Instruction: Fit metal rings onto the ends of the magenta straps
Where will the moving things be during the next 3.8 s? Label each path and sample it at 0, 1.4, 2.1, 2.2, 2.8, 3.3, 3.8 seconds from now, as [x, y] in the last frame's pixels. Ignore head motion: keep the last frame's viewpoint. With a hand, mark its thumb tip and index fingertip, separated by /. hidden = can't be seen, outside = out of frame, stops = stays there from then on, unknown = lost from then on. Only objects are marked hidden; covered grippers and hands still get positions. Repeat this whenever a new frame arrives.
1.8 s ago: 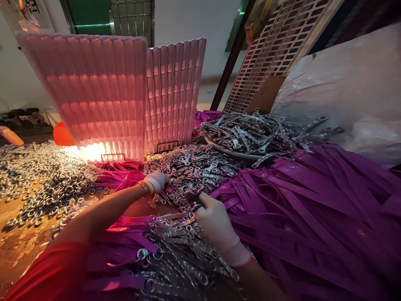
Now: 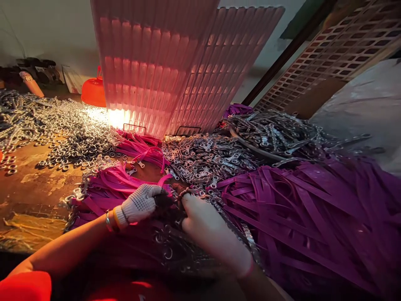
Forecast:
silver metal link strip: hidden [226, 224] [157, 190] [161, 185] [170, 184] [167, 182] [165, 190]
left hand: [169, 200]/[168, 208] [152, 170]/[161, 177] unknown
right hand: [191, 211]/[178, 201] [230, 214]/[221, 212] [163, 197]/[152, 180] [163, 194]/[154, 175] [165, 189]/[165, 188] [161, 186]/[165, 187] [174, 206]/[169, 203]

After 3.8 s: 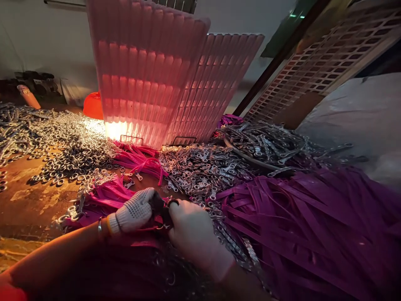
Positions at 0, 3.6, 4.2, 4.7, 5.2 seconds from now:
right hand: [176, 225]/[170, 221] [235, 235]/[232, 235] [238, 242]/[227, 231] [187, 230]/[175, 224] [177, 236]/[177, 234]

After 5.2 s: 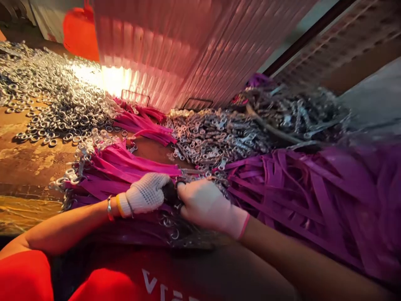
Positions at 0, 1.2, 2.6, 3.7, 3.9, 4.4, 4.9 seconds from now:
magenta strap: hidden hidden hidden hidden [165, 133] [160, 130] [135, 153]
left hand: [160, 188]/[166, 193] [160, 161]/[170, 165] [203, 166]/[204, 164] unknown
right hand: [184, 197]/[183, 195] [205, 189]/[192, 175] [204, 170]/[191, 145] [220, 135]/[214, 141] [212, 149]/[206, 152] [207, 157]/[192, 152] [198, 172]/[188, 169]

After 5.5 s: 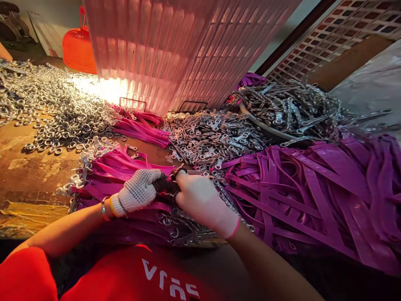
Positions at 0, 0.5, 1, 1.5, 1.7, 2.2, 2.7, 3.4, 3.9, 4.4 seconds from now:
magenta strap: [128, 171] [144, 167] [148, 168] stops
silver metal link strip: hidden hidden [191, 177] [189, 187] [198, 191] [185, 196] [188, 195] [176, 200] [175, 204] [191, 203]
right hand: [184, 189]/[177, 186] [179, 186]/[173, 181] [198, 182]/[191, 170] [202, 205]/[184, 187] [201, 204]/[185, 185] [187, 212]/[180, 207] [176, 200]/[165, 185] [176, 211]/[167, 200] [184, 217]/[180, 221] [193, 220]/[184, 221]

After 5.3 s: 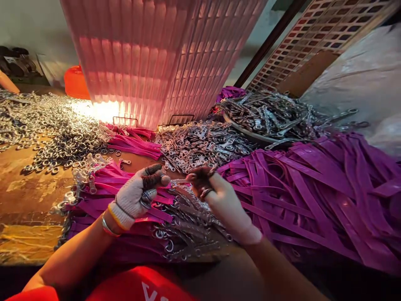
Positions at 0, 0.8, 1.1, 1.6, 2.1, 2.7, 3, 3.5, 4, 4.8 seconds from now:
magenta strap: hidden hidden hidden hidden hidden [128, 160] [123, 177] [120, 178] [134, 186] [140, 180]
silver metal link strip: [179, 181] [160, 174] [156, 168] [167, 165] [174, 157] [167, 163] [167, 178] [168, 187] [174, 195] hidden
left hand: [161, 175]/[162, 169] [151, 176]/[152, 183] [153, 175]/[152, 183] [157, 176]/[158, 180] unknown
right hand: [195, 181]/[190, 174] [160, 180]/[156, 173] [169, 182]/[151, 173] [174, 189]/[171, 188] [189, 173]/[185, 175] [174, 177]/[167, 177] [180, 190]/[172, 191] [173, 201]/[166, 201] [182, 206]/[175, 208] [211, 196]/[203, 195]

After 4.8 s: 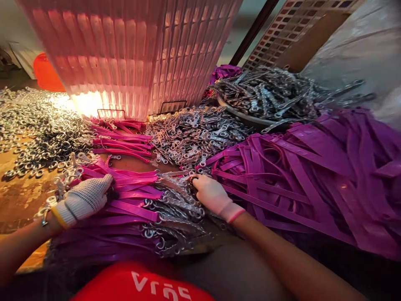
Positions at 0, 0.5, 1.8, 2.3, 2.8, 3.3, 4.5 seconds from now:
silver metal link strip: hidden [211, 187] [157, 174] [168, 160] [169, 156] [150, 167] [151, 180]
left hand: [101, 192]/[109, 181] [107, 187]/[112, 180] unknown
right hand: [202, 188]/[195, 187] [217, 187]/[209, 184] [161, 182]/[157, 184] [168, 170]/[166, 172] [180, 164]/[170, 160] [160, 177]/[153, 177] [163, 198]/[154, 194]

